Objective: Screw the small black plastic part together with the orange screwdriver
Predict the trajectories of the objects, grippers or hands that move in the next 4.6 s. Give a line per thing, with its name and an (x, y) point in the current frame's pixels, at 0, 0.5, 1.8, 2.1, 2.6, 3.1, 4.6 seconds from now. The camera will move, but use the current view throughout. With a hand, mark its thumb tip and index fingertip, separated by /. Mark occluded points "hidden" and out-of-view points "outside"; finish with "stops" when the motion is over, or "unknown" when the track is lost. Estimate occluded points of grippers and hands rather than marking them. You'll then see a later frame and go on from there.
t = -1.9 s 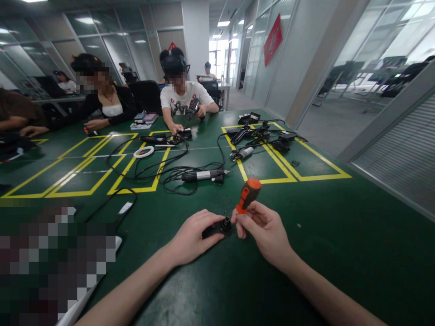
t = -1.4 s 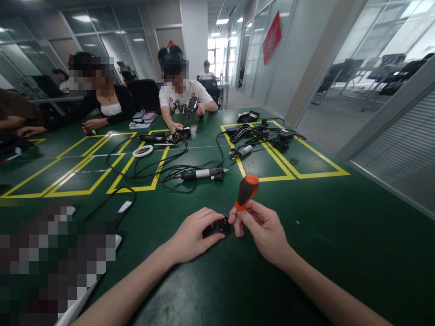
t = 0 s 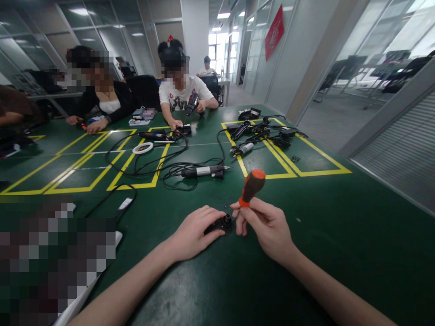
orange and black screwdriver: (248, 194) (251, 195) (258, 198) (266, 199) (244, 200) (247, 202) (250, 201)
right hand: (241, 206)/(233, 217) (238, 205)/(238, 213) (244, 211)/(237, 199) (248, 208)/(251, 207) (243, 214)/(239, 201) (233, 216)/(236, 219) (233, 216)/(229, 206)

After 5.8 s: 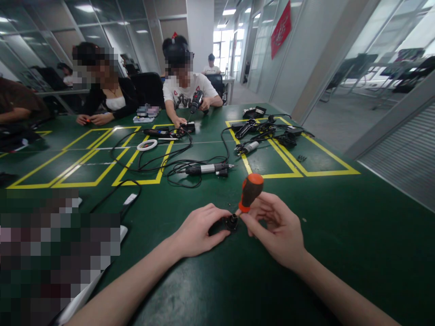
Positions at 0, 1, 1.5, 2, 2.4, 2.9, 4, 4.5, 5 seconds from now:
orange and black screwdriver: (247, 198) (252, 198) (254, 202) (252, 200) (255, 207) (248, 201) (254, 198) (254, 203) (248, 198)
right hand: (242, 215)/(243, 197) (237, 218)/(238, 218) (235, 217)/(239, 225) (237, 216)/(240, 219) (234, 220)/(241, 221) (238, 216)/(239, 220) (237, 214)/(242, 215) (236, 218)/(240, 223) (241, 212)/(236, 217)

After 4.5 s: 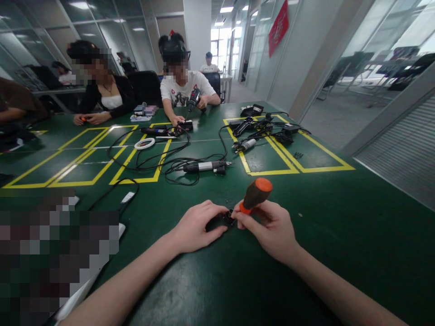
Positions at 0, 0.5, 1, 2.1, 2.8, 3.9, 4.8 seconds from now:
orange and black screwdriver: (250, 199) (245, 194) (254, 192) (246, 192) (244, 190) hidden (230, 184)
small black plastic part: (222, 220) (222, 220) (222, 220) (225, 216) (228, 221) (237, 215) (239, 218)
left hand: (225, 228)/(229, 216) (224, 227)/(229, 216) (225, 227)/(229, 216) (224, 222)/(220, 222) (230, 235)/(235, 209) (279, 193)/(244, 188) (243, 172)/(240, 176)
right hand: (233, 214)/(237, 219) (237, 208)/(232, 213) (233, 210)/(242, 207) (237, 204)/(234, 211) (239, 201)/(235, 211) (234, 216)/(224, 205) (225, 222)/(222, 210)

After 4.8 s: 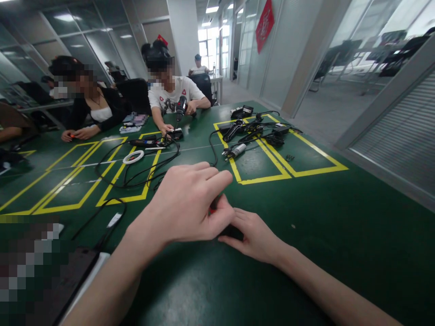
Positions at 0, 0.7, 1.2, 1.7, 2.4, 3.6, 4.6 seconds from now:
orange and black screwdriver: (213, 206) hidden hidden (224, 193) (215, 219) hidden hidden
small black plastic part: (232, 233) (246, 239) (243, 239) (237, 236) (244, 238) (249, 230) (250, 229)
left hand: (225, 193)/(224, 196) (240, 207)/(234, 213) (252, 213)/(242, 210) (239, 198)/(246, 198) (246, 217)/(230, 213) (231, 209)/(240, 210) (238, 203)/(249, 204)
right hand: (217, 239)/(214, 225) (224, 241)/(221, 232) (226, 240)/(224, 234) (226, 245)/(221, 232) (230, 246)/(223, 232) (231, 237)/(232, 232) (233, 235)/(236, 235)

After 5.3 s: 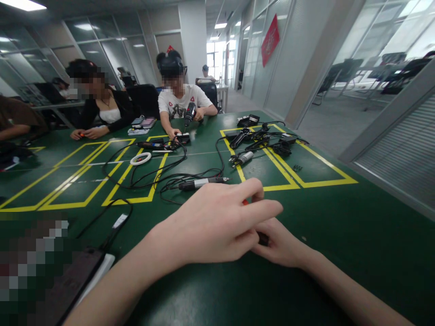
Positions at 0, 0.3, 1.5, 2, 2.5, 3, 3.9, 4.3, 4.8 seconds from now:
orange and black screwdriver: (245, 203) (248, 203) (248, 202) (245, 201) (247, 203) (246, 202) (254, 200) stops
small black plastic part: (262, 239) (262, 240) (263, 237) (263, 237) (263, 237) (264, 238) hidden hidden (263, 254)
right hand: (240, 243)/(240, 241) (241, 244)/(239, 241) (243, 237)/(239, 241) (243, 238)/(240, 241) (243, 237)/(238, 240) (243, 238)/(239, 241) (245, 237)/(246, 245) (246, 237)/(245, 245) (237, 257)/(234, 242)

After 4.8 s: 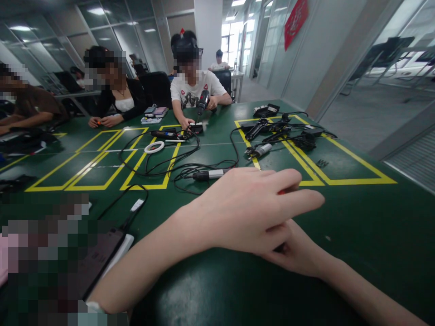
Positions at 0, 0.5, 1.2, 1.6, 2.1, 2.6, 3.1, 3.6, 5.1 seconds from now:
orange and black screwdriver: (281, 192) (271, 177) (214, 217) (215, 219) hidden hidden hidden hidden (251, 198)
small black plastic part: (279, 248) (264, 235) (271, 226) (272, 226) (274, 219) (269, 217) stops
left hand: (275, 210)/(305, 204) (266, 190)/(299, 186) (238, 187)/(255, 184) (240, 190)/(257, 187) (248, 194)/(259, 199) (260, 212)/(265, 215) (262, 213)/(260, 218) (261, 208)/(257, 215) (259, 217)/(266, 213)
right hand: (251, 248)/(248, 234) (250, 240)/(248, 231) (258, 221)/(259, 228) (256, 219)/(261, 230) (267, 203)/(265, 218) (267, 208)/(267, 224) (268, 211)/(266, 230) (266, 207)/(271, 231) (268, 222)/(262, 220)

